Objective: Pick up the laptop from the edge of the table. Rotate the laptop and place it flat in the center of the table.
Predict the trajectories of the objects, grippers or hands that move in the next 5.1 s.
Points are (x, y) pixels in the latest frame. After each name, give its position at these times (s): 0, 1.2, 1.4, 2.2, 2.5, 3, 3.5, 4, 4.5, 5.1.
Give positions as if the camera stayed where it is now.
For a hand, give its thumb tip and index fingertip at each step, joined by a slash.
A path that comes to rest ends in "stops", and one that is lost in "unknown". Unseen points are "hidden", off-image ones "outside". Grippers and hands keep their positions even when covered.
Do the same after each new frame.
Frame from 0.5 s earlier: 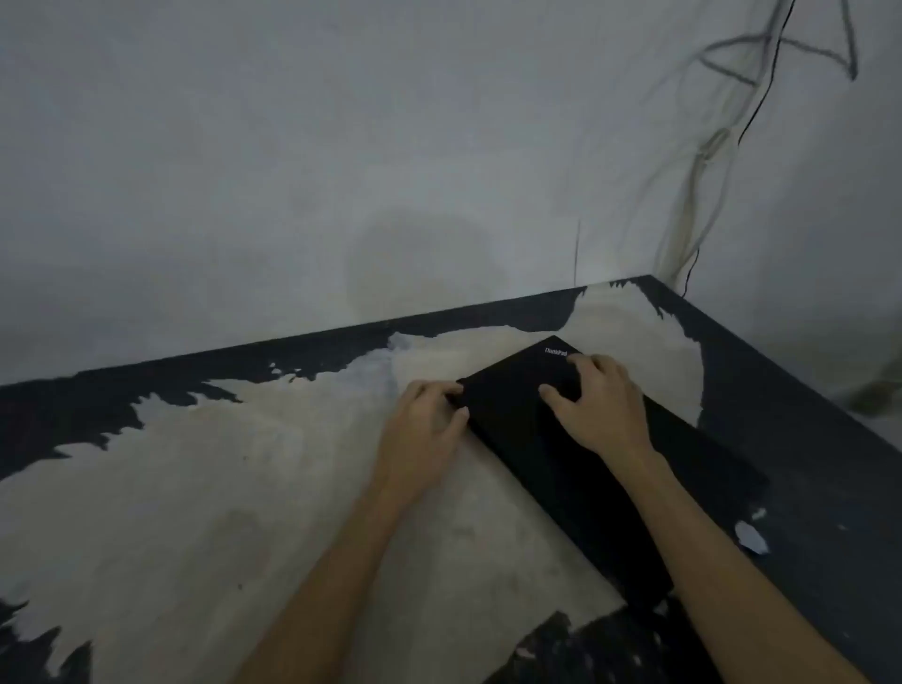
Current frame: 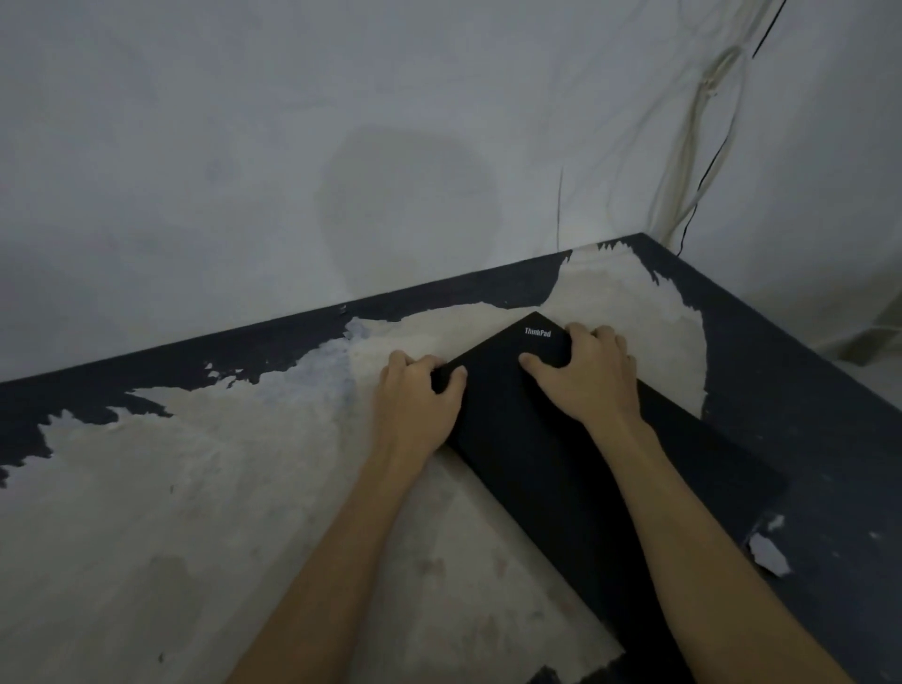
black ThinkPad laptop: (599, 472) (459, 480) (443, 493) (143, 450) (55, 474) outside outside outside outside (80, 446)
left hand: (463, 364)/(444, 356) (363, 325)/(366, 331) (344, 332)/(346, 339) outside/(37, 332) outside outside outside outside outside outside
right hand: (524, 353)/(566, 339) (454, 326)/(458, 328) (445, 329)/(443, 348) (272, 192)/(297, 249) (205, 219)/(281, 225) outside/(25, 119) (8, 249)/(185, 294) (109, 131)/(210, 211) (131, 118)/(198, 183) (290, 293)/(283, 298)

